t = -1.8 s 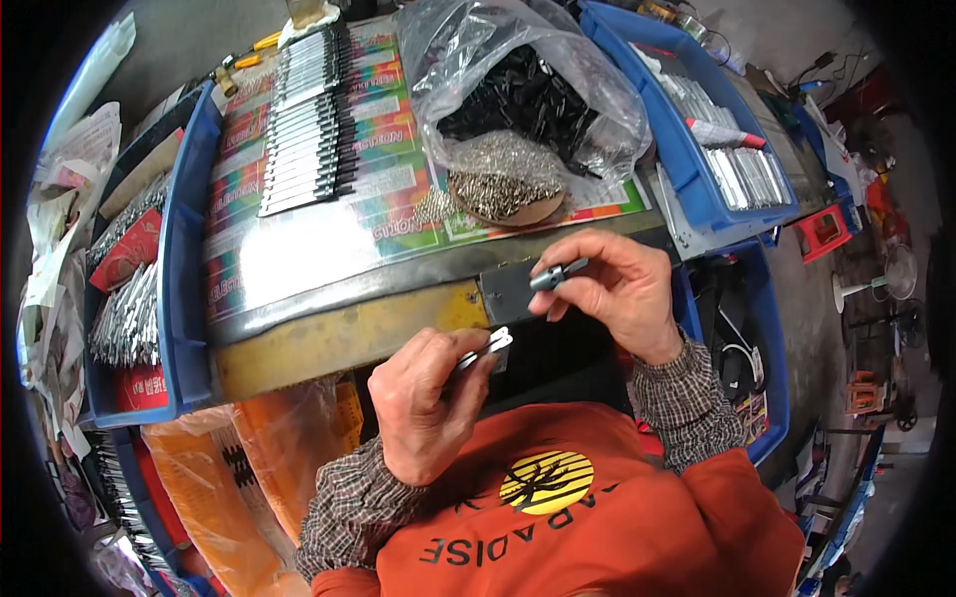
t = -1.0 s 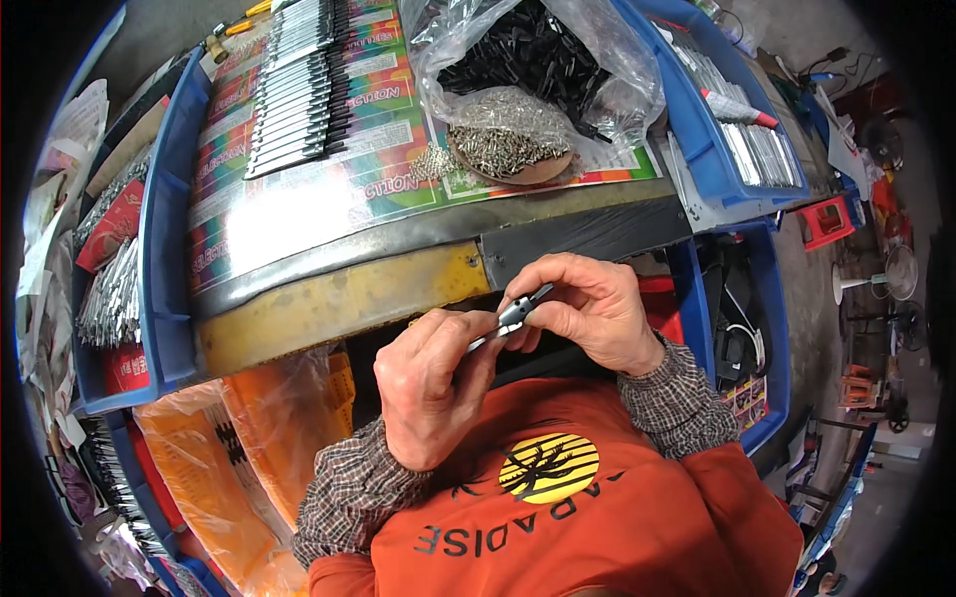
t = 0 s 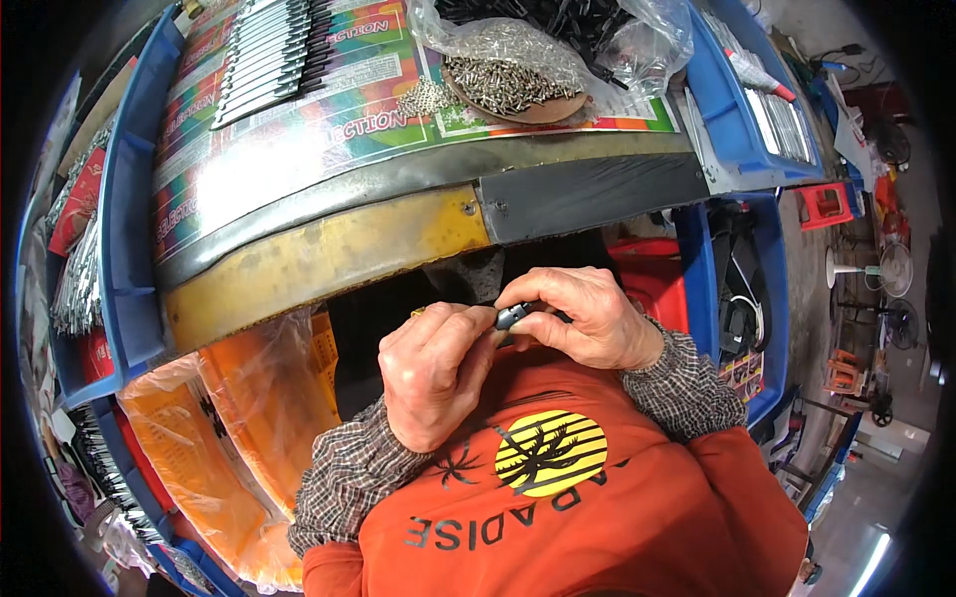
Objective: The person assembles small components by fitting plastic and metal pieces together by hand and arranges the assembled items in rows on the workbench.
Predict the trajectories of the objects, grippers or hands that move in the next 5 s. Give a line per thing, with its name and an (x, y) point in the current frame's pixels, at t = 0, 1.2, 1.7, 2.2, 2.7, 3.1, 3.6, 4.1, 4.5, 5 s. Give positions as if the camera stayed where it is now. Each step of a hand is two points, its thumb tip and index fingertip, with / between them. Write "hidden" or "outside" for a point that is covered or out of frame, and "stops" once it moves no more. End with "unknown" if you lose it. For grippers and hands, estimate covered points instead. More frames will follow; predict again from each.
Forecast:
black plastic end piece: (515, 313) (521, 332) (523, 326) (521, 324) (514, 297) (471, 270) (464, 270) (478, 276) (483, 290) (482, 293)
tiny silver rivet: hidden hidden hidden hidden hidden hidden hidden (525, 137) (488, 279) hidden
left hand: (489, 336)/(488, 319) (491, 351)/(496, 335) (493, 345)/(495, 330) (493, 341)/(494, 324) (486, 310)/(485, 295) (442, 290)/(438, 274) (437, 290)/(430, 276) (449, 297)/(443, 283) (467, 309)/(460, 294) (467, 312)/(465, 291)
right hand: (512, 325)/(503, 301) (519, 344)/(510, 329) (519, 335)/(513, 319) (520, 331)/(510, 316) (539, 271)/(533, 239) (546, 138)/(549, 107) (529, 139)/(535, 111) (540, 139)/(551, 130) (498, 284)/(508, 264) (497, 286)/(504, 269)

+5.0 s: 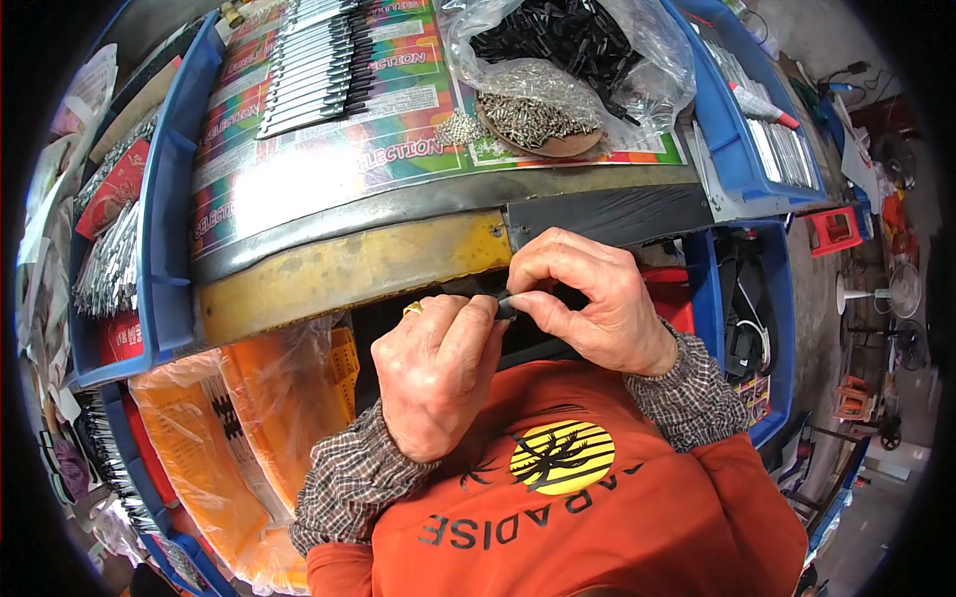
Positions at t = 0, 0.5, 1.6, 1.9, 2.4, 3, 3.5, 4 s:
black plastic end piece: (505, 307) (502, 306) (487, 279) (489, 280) (493, 294) (498, 295) (496, 292) (511, 285)
tiny silver rivet: hidden hidden hidden (553, 160) (505, 291) hidden hidden hidden
left hand: (490, 326)/(490, 305) (486, 323)/(489, 300) (459, 310)/(458, 287) (465, 308)/(462, 286) (476, 311)/(469, 299) (486, 319)/(483, 294) (483, 310)/(482, 290) (487, 309)/(485, 290)
right hand: (519, 302)/(526, 287) (516, 320)/(516, 301) (554, 168)/(563, 145) (565, 159)/(573, 150) (513, 293)/(522, 279) (512, 299)/(523, 283) (521, 318)/(511, 292) (535, 285)/(538, 263)

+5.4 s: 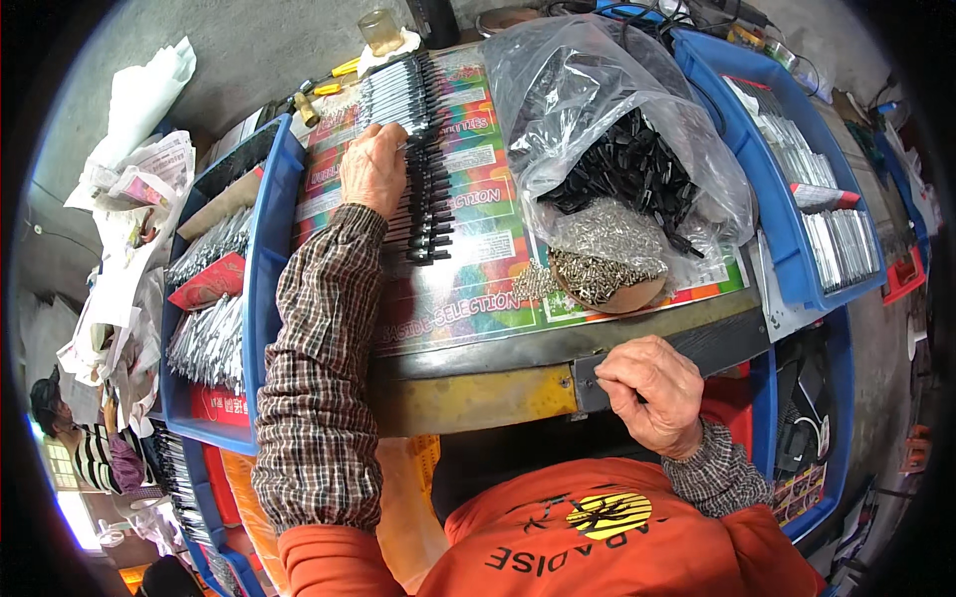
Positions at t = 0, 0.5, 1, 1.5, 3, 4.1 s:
thin silver metal strip: hidden hidden hidden hidden (246, 297) (199, 337)
left hand: (394, 150)/(400, 138) (396, 142)/(407, 131) (397, 143)/(403, 129) (402, 264)/(405, 263) (243, 308)/(238, 308) (182, 329)/(186, 327)

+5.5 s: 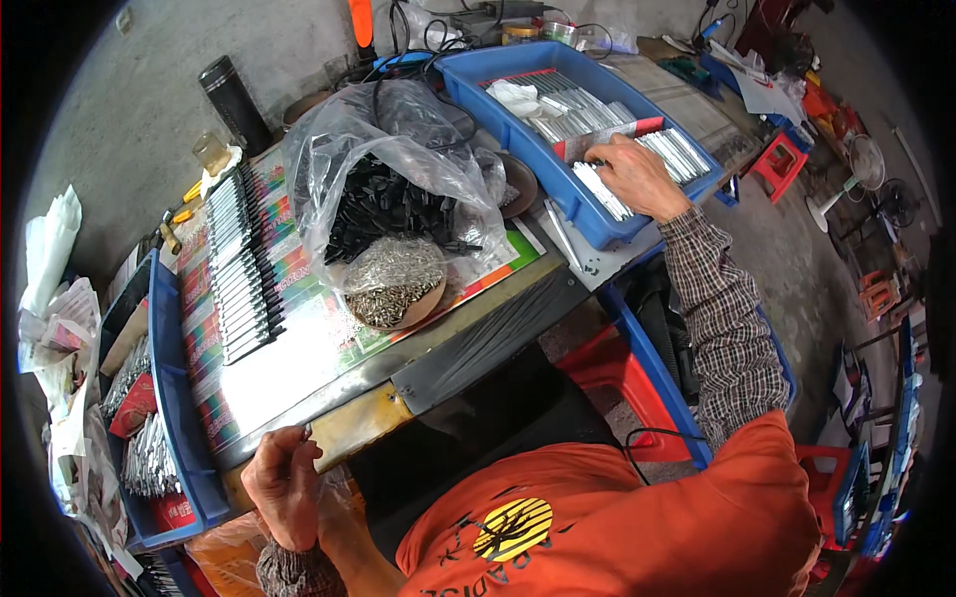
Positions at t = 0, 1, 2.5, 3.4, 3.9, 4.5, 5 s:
thin silver metal strip: (308, 433) (371, 431) (408, 425) (425, 435) (415, 423) (401, 427) (402, 431)
silver metal channel: (596, 164) (582, 214) (416, 427) (428, 431) (418, 421) (404, 425) (405, 429)
left hand: (302, 446)/(303, 437) (365, 442)/(362, 426) (410, 439)/(415, 429) (433, 449)/(431, 440) (419, 431)/(407, 420) (404, 437)/(392, 426) (402, 439)/(392, 429)
right hand: (603, 168)/(592, 156) (569, 237)/(578, 226) (422, 452)/(392, 412) (426, 440)/(420, 431) (424, 379)/(426, 365) (431, 215)/(425, 213) (423, 312)/(407, 291)

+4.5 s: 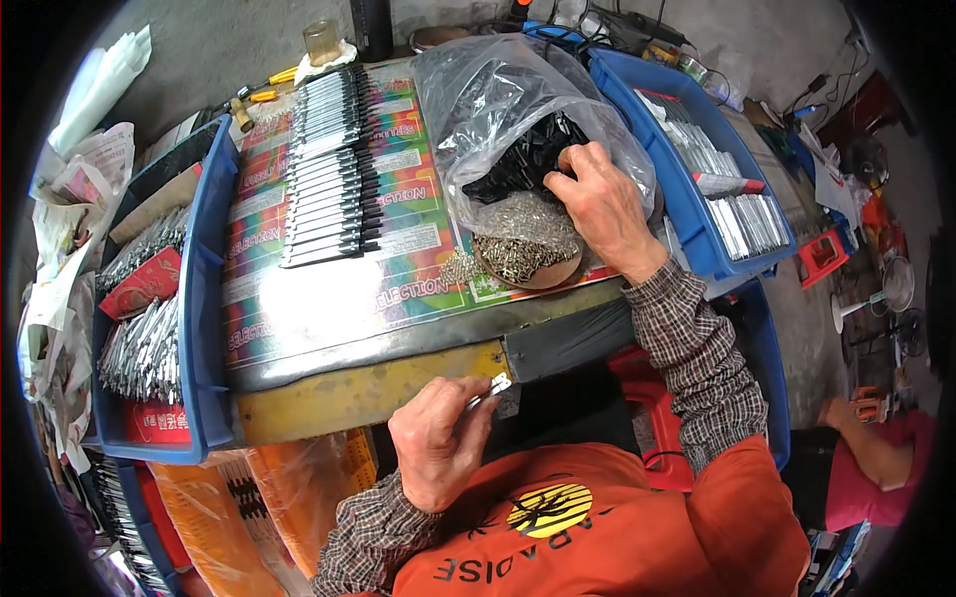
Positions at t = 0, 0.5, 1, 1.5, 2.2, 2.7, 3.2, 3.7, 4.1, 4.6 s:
thin silver metal strip: (488, 391) (489, 395) (476, 393) (506, 408) (511, 421) (510, 430) hidden hidden hidden hidden
silver metal channel: (493, 390) (494, 393) (479, 392) (509, 408) (513, 421) (511, 432) hidden hidden hidden hidden
black plastic end piece: hidden (559, 268) (545, 364) (543, 386) (540, 396) (526, 419) (530, 428) (533, 439) stops
left hand: (486, 402)/(482, 388) (484, 404)/(481, 391) (470, 402)/(469, 397) (496, 417)/(500, 408) (506, 425)/(510, 411) (507, 435)/(508, 423) (505, 446)/(510, 434) (512, 457)/(514, 445) stops
right hand: (568, 189)/(563, 184) (560, 279)/(555, 253) (543, 376)/(532, 358) (544, 396)/(535, 377) (540, 402)/(531, 389) (529, 417)/(520, 413) (531, 440)/(525, 420) (530, 449)/(527, 433) stops

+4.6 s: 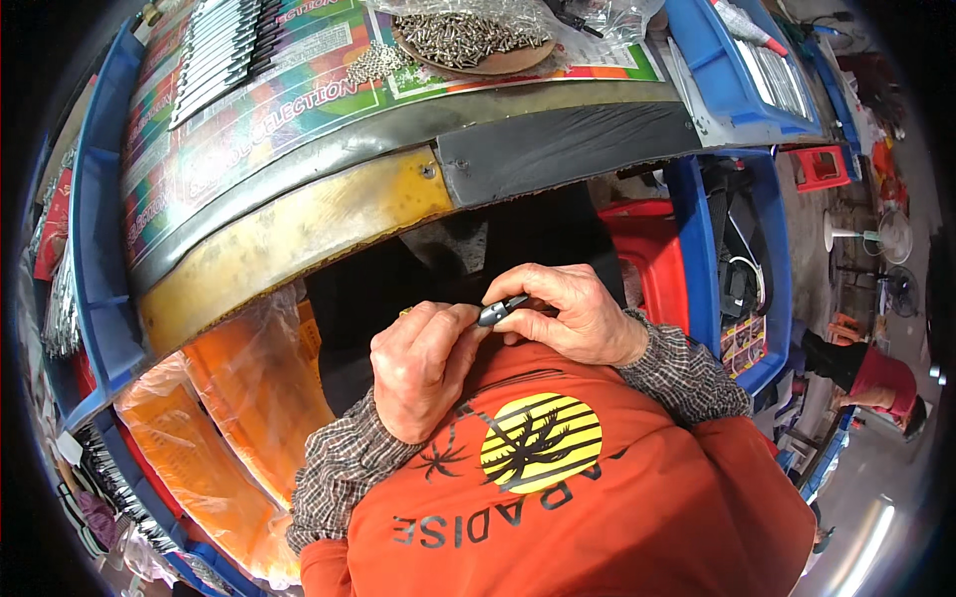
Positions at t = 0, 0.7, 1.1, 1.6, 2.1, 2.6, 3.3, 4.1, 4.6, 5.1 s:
black plastic end piece: (500, 309) (503, 316) (502, 316) (499, 300) (470, 261) (438, 257) (443, 260) (461, 270) (466, 278) hidden
tiny silver rivet: hidden hidden hidden hidden hidden hidden (513, 85) (472, 255) hidden hidden
left hand: (473, 328)/(473, 314) (479, 332)/(476, 319) (476, 335)/(473, 318) (472, 320)/(472, 300) (440, 289)/(438, 269) (414, 280)/(406, 265) (417, 290)/(409, 267) (440, 292)/(432, 275) (446, 301)/(442, 273) (437, 301)/(446, 278)
right hand: (496, 318)/(492, 297) (498, 326)/(494, 314) (500, 324)/(496, 312) (495, 311)/(492, 292) (530, 170)/(540, 143) (515, 91)/(522, 51) (528, 86)/(531, 72) (484, 256)/(495, 234) (489, 274)/(485, 256) (490, 283)/(476, 261)

